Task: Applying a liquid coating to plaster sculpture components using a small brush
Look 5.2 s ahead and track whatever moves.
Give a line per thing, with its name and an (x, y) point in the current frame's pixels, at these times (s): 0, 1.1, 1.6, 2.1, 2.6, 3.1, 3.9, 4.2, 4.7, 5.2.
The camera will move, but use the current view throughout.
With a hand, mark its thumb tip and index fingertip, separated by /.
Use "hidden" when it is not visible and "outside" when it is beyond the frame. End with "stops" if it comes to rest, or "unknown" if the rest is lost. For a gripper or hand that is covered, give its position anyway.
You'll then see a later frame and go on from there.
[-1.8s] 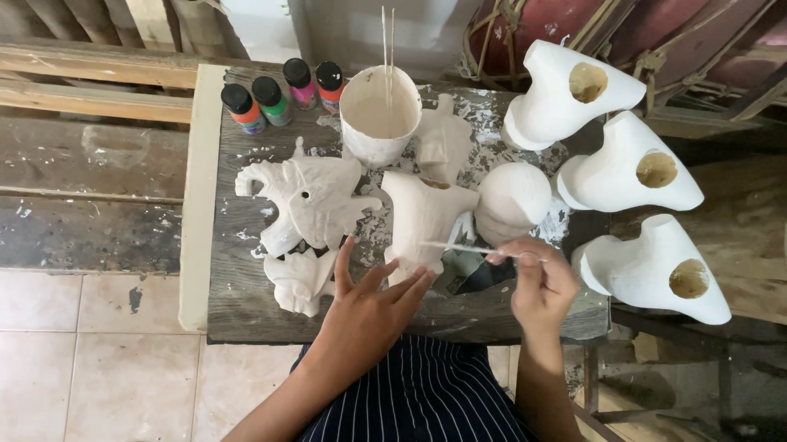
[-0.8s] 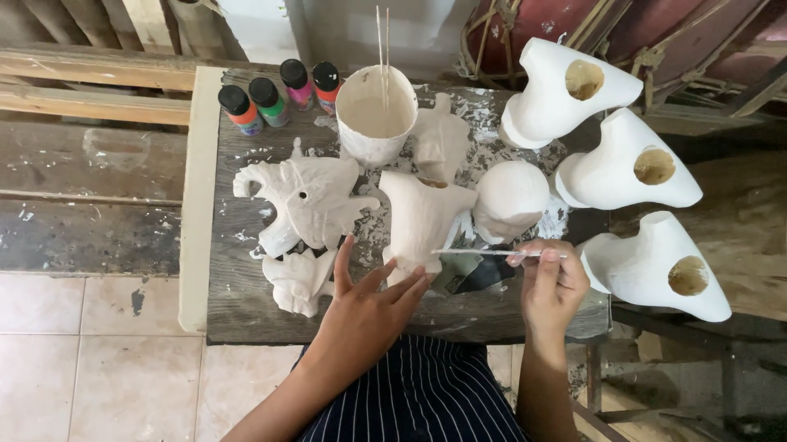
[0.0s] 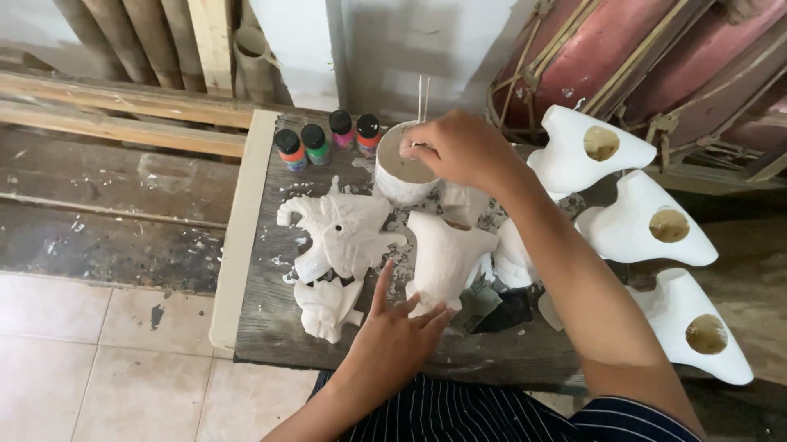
small thin paintbrush: (416, 145) (504, 208) (492, 231) (495, 231) (492, 222) (478, 219) (487, 248) (485, 227) (473, 272) (463, 296)
right hand: (411, 152)/(402, 153) (553, 203)/(536, 203) (528, 233)/(513, 230) (533, 230)/(517, 231) (528, 218)/(514, 213) (510, 215)/(496, 217) (523, 240)/(508, 241) (519, 224)/(502, 222) (500, 268)/(482, 276) (492, 291)/(476, 298)

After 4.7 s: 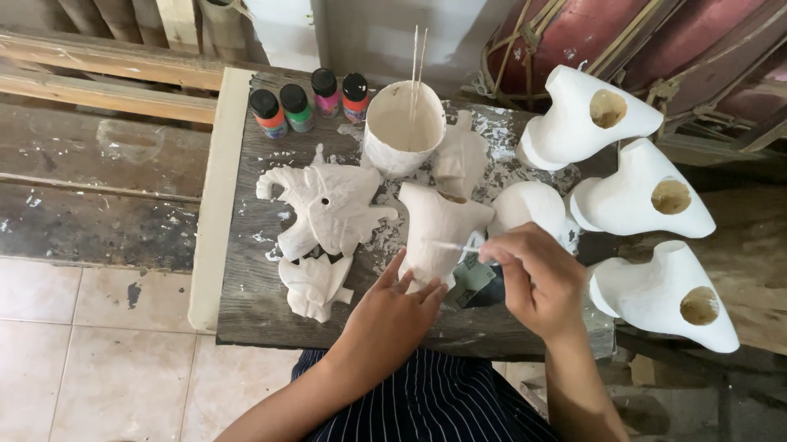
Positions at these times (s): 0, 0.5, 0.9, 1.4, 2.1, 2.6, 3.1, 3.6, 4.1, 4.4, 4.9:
small thin paintbrush: (472, 249) (461, 274) (460, 261) (428, 118) (423, 115) (476, 199) (471, 202) (459, 188) (446, 187) (461, 181) (457, 197)
right hand: (501, 244)/(482, 253) (492, 268)/(475, 276) (490, 250)/(474, 263) (437, 103)/(429, 113) (442, 91)/(431, 102) (510, 188)/(493, 191) (498, 187)/(484, 197) (486, 174)/(473, 184) (464, 176)/(454, 186) (494, 171)/(478, 175) (481, 185)/(468, 190)

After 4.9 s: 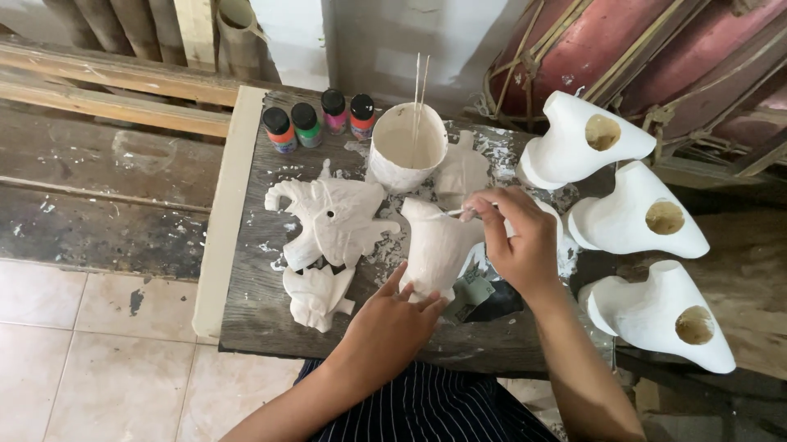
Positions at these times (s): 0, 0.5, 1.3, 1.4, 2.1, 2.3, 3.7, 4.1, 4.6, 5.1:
small thin paintbrush: (457, 212) (458, 230) (467, 214) (469, 215) (410, 147) (402, 149) (448, 275) (437, 281) (428, 237) (436, 254)
left hand: (434, 326)/(446, 299) (433, 324)/(446, 297) (421, 324)/(447, 296) (420, 321)/(447, 296) (416, 324)/(443, 299) (414, 328)/(444, 300) (414, 329)/(444, 301) (413, 331)/(441, 303) (415, 331)/(442, 303) (420, 329)/(443, 303)
right hand: (481, 201)/(469, 206) (479, 217)/(468, 228) (495, 211)/(481, 211) (497, 209)/(484, 213) (412, 132)/(410, 141) (397, 143)/(405, 161) (484, 271)/(463, 277) (463, 271)/(448, 279) (438, 228)/(435, 232) (450, 249)/(444, 252)

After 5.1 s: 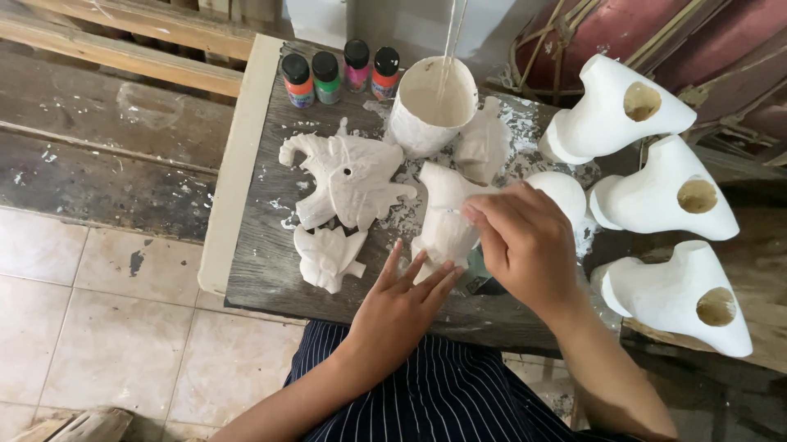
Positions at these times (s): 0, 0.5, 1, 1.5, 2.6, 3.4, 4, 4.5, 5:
small thin paintbrush: (462, 212) (483, 256) (484, 262) (488, 261) (489, 76) (510, 100) (540, 238) (538, 245) (527, 263)
left hand: (434, 294)/(460, 268) (445, 296)/(467, 268) (449, 303)/(468, 268) (443, 300)/(469, 268) (436, 296)/(465, 269) (430, 303)/(464, 265) (420, 310)/(454, 266) stops
right hand: (478, 207)/(471, 211) (523, 256)/(501, 262) (521, 267)/(504, 266) (530, 264)/(508, 269) (514, 55)/(502, 62) (559, 92)/(537, 86) (583, 259)/(566, 247) (576, 265)/(565, 254) (574, 275)/(555, 270)

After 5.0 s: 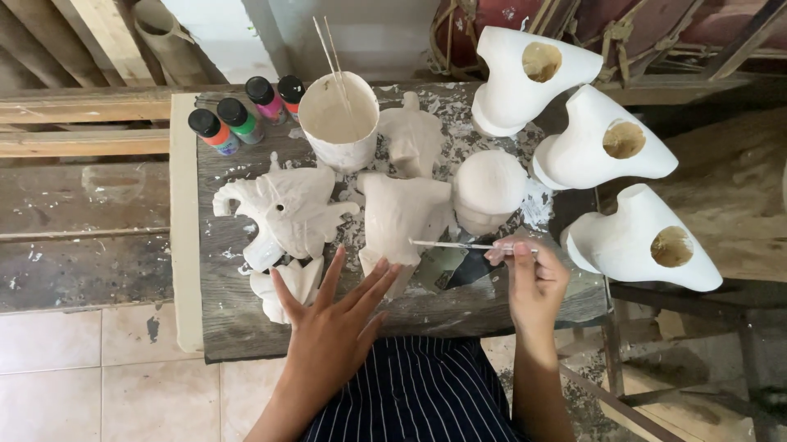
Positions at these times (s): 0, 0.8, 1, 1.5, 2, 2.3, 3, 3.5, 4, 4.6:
small thin paintbrush: (473, 247) (470, 223) (463, 246) (480, 221) (475, 245) (476, 248) (464, 270) (465, 148) (333, 117) (388, 119)
right hand: (520, 248)/(503, 247) (519, 234)/(503, 224) (507, 243)/(491, 240) (527, 233)/(507, 232) (521, 244)/(505, 244) (525, 245)/(508, 245) (511, 273)/(491, 272) (537, 166)/(516, 156) (329, 121)/(368, 135) (435, 94)/(415, 100)

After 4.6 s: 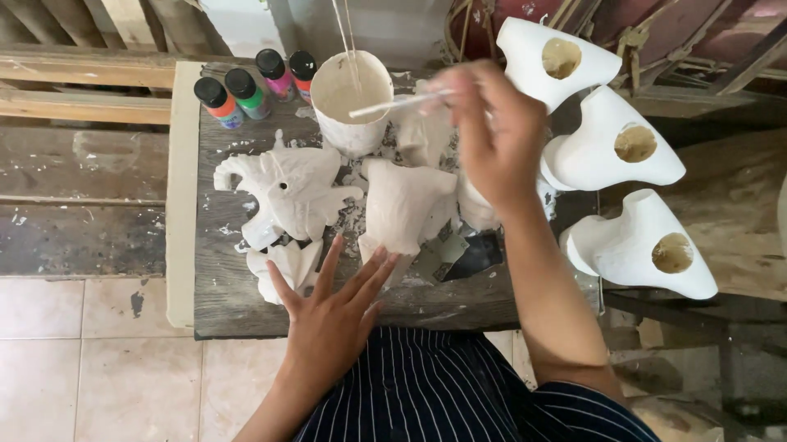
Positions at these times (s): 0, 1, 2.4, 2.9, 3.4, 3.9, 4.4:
small thin paintbrush: (406, 101) (446, 241) (454, 248) (470, 250) (459, 250) (452, 241) (472, 249)
right hand: (458, 78)/(435, 84) (489, 238)/(471, 237) (499, 248)/(480, 249) (517, 251)/(499, 252) (507, 247)/(483, 254) (497, 242)/(475, 243) (522, 245)/(505, 248)

